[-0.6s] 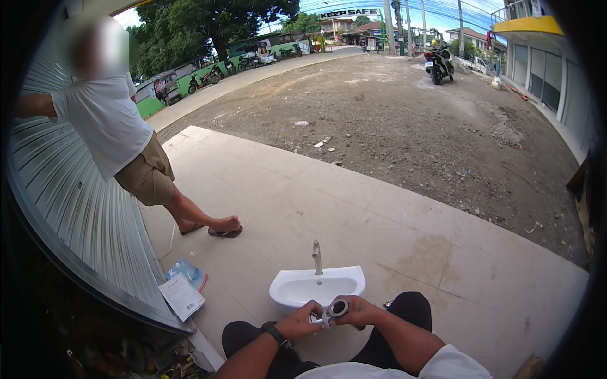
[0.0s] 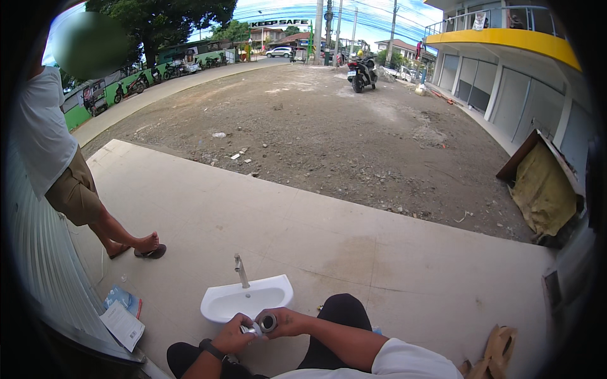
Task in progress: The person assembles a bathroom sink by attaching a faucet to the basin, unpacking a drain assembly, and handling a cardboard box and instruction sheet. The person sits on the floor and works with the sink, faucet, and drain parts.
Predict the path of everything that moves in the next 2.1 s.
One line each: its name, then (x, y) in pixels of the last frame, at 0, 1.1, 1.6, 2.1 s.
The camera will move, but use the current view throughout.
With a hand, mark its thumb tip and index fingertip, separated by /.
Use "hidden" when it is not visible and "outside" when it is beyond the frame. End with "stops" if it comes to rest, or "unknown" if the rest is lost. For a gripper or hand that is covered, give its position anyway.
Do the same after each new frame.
chrome flanged drain pipe: (267, 323) (350, 280) (364, 266) (340, 283)
left hand: (257, 336)/(251, 324) (247, 321)/(244, 316) (248, 324)/(244, 319) (245, 326)/(243, 322)
right hand: (266, 339)/(256, 325) (341, 270)/(340, 268) (362, 268)/(362, 263) (344, 283)/(345, 278)

